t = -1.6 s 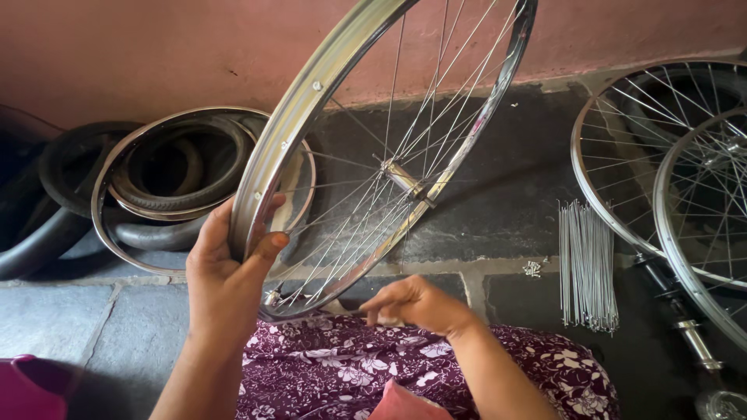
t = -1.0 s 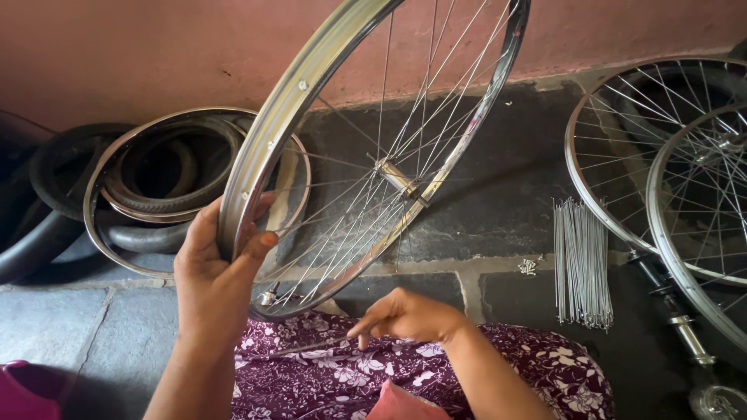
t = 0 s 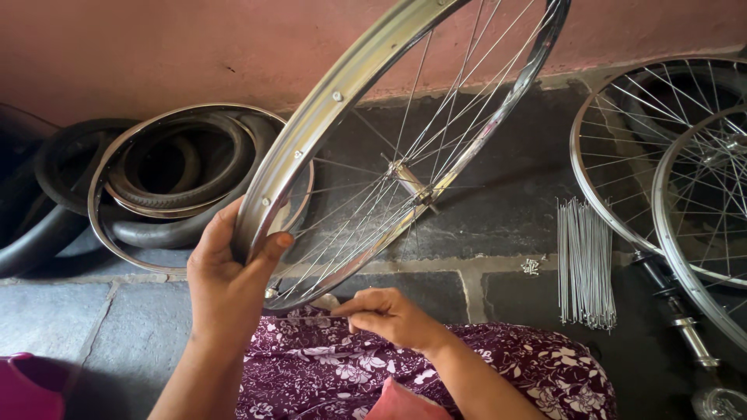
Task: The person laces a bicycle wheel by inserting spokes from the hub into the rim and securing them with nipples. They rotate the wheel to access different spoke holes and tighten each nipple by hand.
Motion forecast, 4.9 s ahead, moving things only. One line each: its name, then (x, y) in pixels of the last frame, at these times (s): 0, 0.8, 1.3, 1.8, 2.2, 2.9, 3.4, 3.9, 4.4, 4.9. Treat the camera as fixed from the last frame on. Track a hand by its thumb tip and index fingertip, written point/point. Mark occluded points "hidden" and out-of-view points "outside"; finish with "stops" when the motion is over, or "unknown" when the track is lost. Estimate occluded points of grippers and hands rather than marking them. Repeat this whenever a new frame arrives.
partly laced bicycle wheel: (409, 180) (395, 172) (403, 174) (406, 176) (399, 171) (380, 175) (379, 174) (376, 176) (351, 179) (349, 195)
loose metal spoke: (317, 317) (320, 331) (327, 307) (330, 308) (321, 346) (337, 318) (347, 314) (350, 317) (455, 307) (480, 256)
left hand: (287, 236)/(262, 195) (279, 229)/(250, 193) (283, 232)/(257, 195) (287, 235)/(260, 196) (284, 233)/(259, 197) (297, 220)/(265, 181) (301, 218)/(270, 179) (296, 206)/(249, 176) (311, 190)/(281, 182) (344, 207)/(320, 180)
right hand: (354, 321)/(334, 316) (355, 331)/(341, 328) (356, 318)/(340, 311) (357, 322)/(342, 318) (365, 337)/(344, 338) (374, 322)/(352, 318) (379, 315)/(363, 312) (394, 317)/(369, 312) (488, 335)/(465, 328) (522, 249)/(501, 248)

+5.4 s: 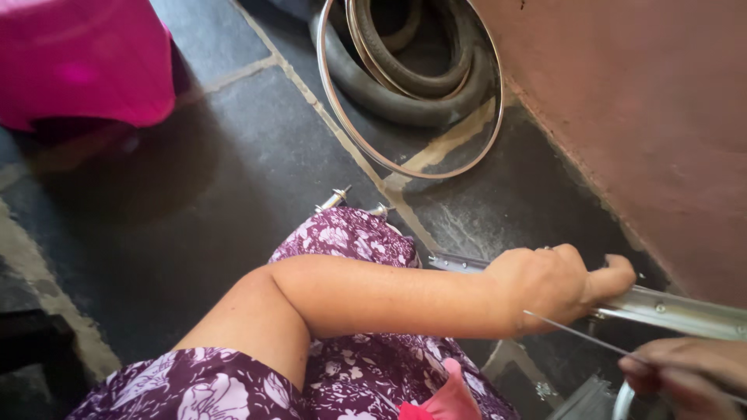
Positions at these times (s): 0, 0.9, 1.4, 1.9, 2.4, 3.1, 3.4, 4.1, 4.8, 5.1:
partly laced bicycle wheel: (624, 306) (662, 298) (597, 312) (607, 318) (600, 305) (621, 300) (615, 301) (734, 307) (741, 313) (729, 302)
loose metal spoke: (636, 357) (501, 127) (529, 130) (562, 165) (594, 161) (661, 186) (661, 190) (709, 233) outside outside
left hand: (590, 295)/(616, 269) (583, 301)/(597, 289) (597, 299)/(605, 285) (598, 300)/(605, 283) (606, 285)/(629, 262) (592, 302)/(609, 292) (607, 295)/(629, 277) (586, 294)/(587, 276) (582, 294)/(555, 275) (583, 294)/(574, 263)
right hand: (675, 363)/(654, 352) (471, 197)/(466, 215) (500, 197)/(493, 213) (530, 203)/(518, 217) (548, 204)/(534, 216) (627, 205)/(600, 215) (614, 213)/(592, 227) (629, 244)/(605, 251) (648, 263)/(624, 264) (634, 273)/(613, 271)

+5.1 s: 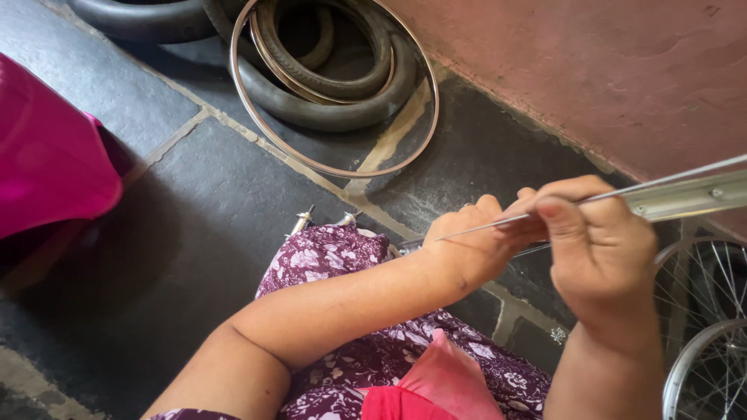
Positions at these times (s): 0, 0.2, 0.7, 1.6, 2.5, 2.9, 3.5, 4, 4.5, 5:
partly laced bicycle wheel: (659, 203) (597, 203) (562, 197) (544, 188) (553, 175) (563, 186) (579, 193) stops
loose metal spoke: (601, 196) (585, 213) outside (644, 376) stops
left hand: (536, 238)/(522, 212) (530, 234)/(511, 201) (463, 190)/(451, 152) (422, 161)/(408, 125) (450, 145)/(432, 119) (462, 163)/(449, 127) (486, 162)/(474, 129) (490, 159)/(476, 126) (483, 170)/(474, 133) (483, 174)/(474, 137)
right hand: (544, 210)/(531, 213) (529, 217)/(515, 222) (712, 309)/(704, 295) (489, 271)/(497, 256) (489, 224)/(503, 213) (493, 204)/(498, 206) (509, 208)/(521, 209) (515, 220)/(521, 219) (506, 213)/(516, 213) (509, 211)/(522, 211)

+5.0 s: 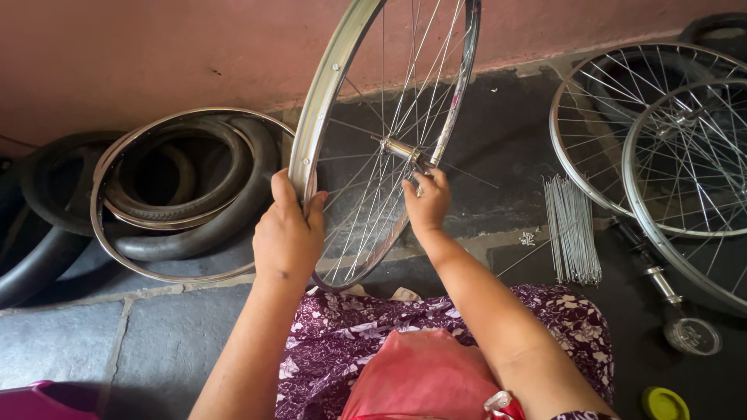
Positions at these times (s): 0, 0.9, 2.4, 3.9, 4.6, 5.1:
partly laced bicycle wheel: (399, 149) (390, 144) (387, 156) (365, 179) (358, 171) (361, 171)
left hand: (321, 195)/(290, 176) (311, 182)/(281, 173) (316, 229)/(287, 212) (281, 302)/(279, 241) (261, 283)/(253, 219) (265, 287)/(261, 225)
right hand: (405, 182)/(414, 174) (383, 213)/(376, 202) (382, 140)/(378, 135) (524, 221)/(524, 213) (527, 241)/(536, 242) (533, 219)/(539, 218)

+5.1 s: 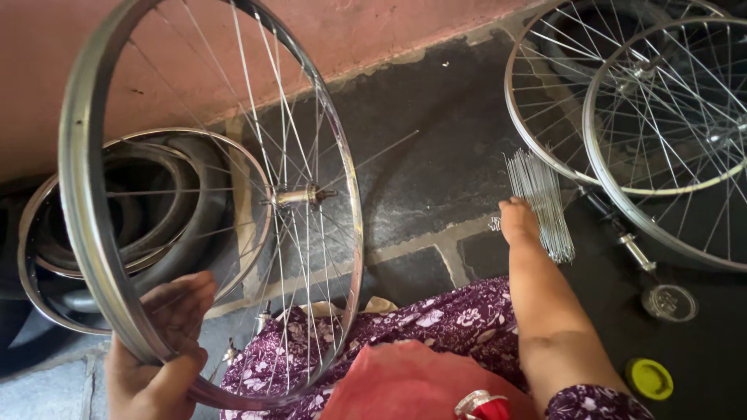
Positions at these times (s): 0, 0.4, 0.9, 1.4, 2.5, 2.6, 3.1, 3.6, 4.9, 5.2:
partly laced bicycle wheel: (293, 196) (294, 194) (282, 194) (323, 204) (328, 218) (327, 218) (321, 226) (315, 229) (307, 234) (304, 238)
small spoke nipple: hidden hidden (439, 249) (410, 383) (503, 325) (498, 315) hidden hidden hidden hidden
left hand: (196, 354)/(181, 283) (212, 346)/(205, 272) (257, 294)/(251, 247) (376, 281)/(397, 258) (427, 291)/(432, 290) (426, 288)/(431, 288) (422, 268)/(433, 265) (418, 266)/(429, 255) (404, 277)/(427, 269) (397, 287)/(418, 275)
right hand: (502, 198)/(508, 195) (504, 205)/(505, 206) (454, 240)/(449, 240) (413, 383)/(410, 375) (503, 334)/(503, 323) (503, 320)/(504, 308) (438, 296)/(425, 285) (430, 301)/(427, 294) (415, 320)/(402, 314) (409, 331)/(395, 324)

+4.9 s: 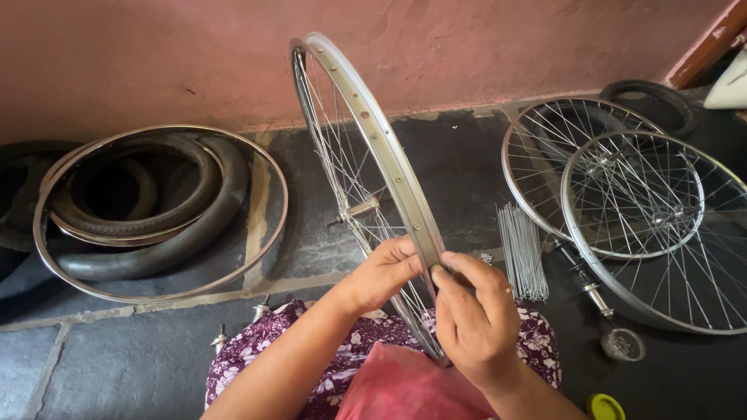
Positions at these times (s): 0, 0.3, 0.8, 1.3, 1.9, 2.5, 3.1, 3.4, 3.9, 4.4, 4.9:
partly laced bicycle wheel: (362, 208) (359, 210) (354, 211) (354, 212) (357, 214) (362, 208) (362, 209) (361, 209) (366, 207) (366, 203) (342, 194)
left hand: (427, 260)/(444, 258) (420, 267)/(436, 262) (418, 265)/(434, 264) (404, 254)/(417, 258) (402, 252)/(416, 254) (404, 257)/(421, 233) (416, 248)/(427, 243) (418, 251)/(430, 246) (421, 256)/(434, 252) (398, 240)/(416, 227) (294, 257)/(286, 210)
right hand: (442, 280)/(439, 267) (437, 287)/(433, 273) (437, 287)/(432, 272) (433, 291)/(425, 275) (432, 283)/(424, 265) (437, 272)/(455, 242) (438, 276)/(461, 244) (438, 277)/(461, 244) (439, 282)/(460, 252) (426, 270)/(451, 238) (368, 280)/(362, 271)

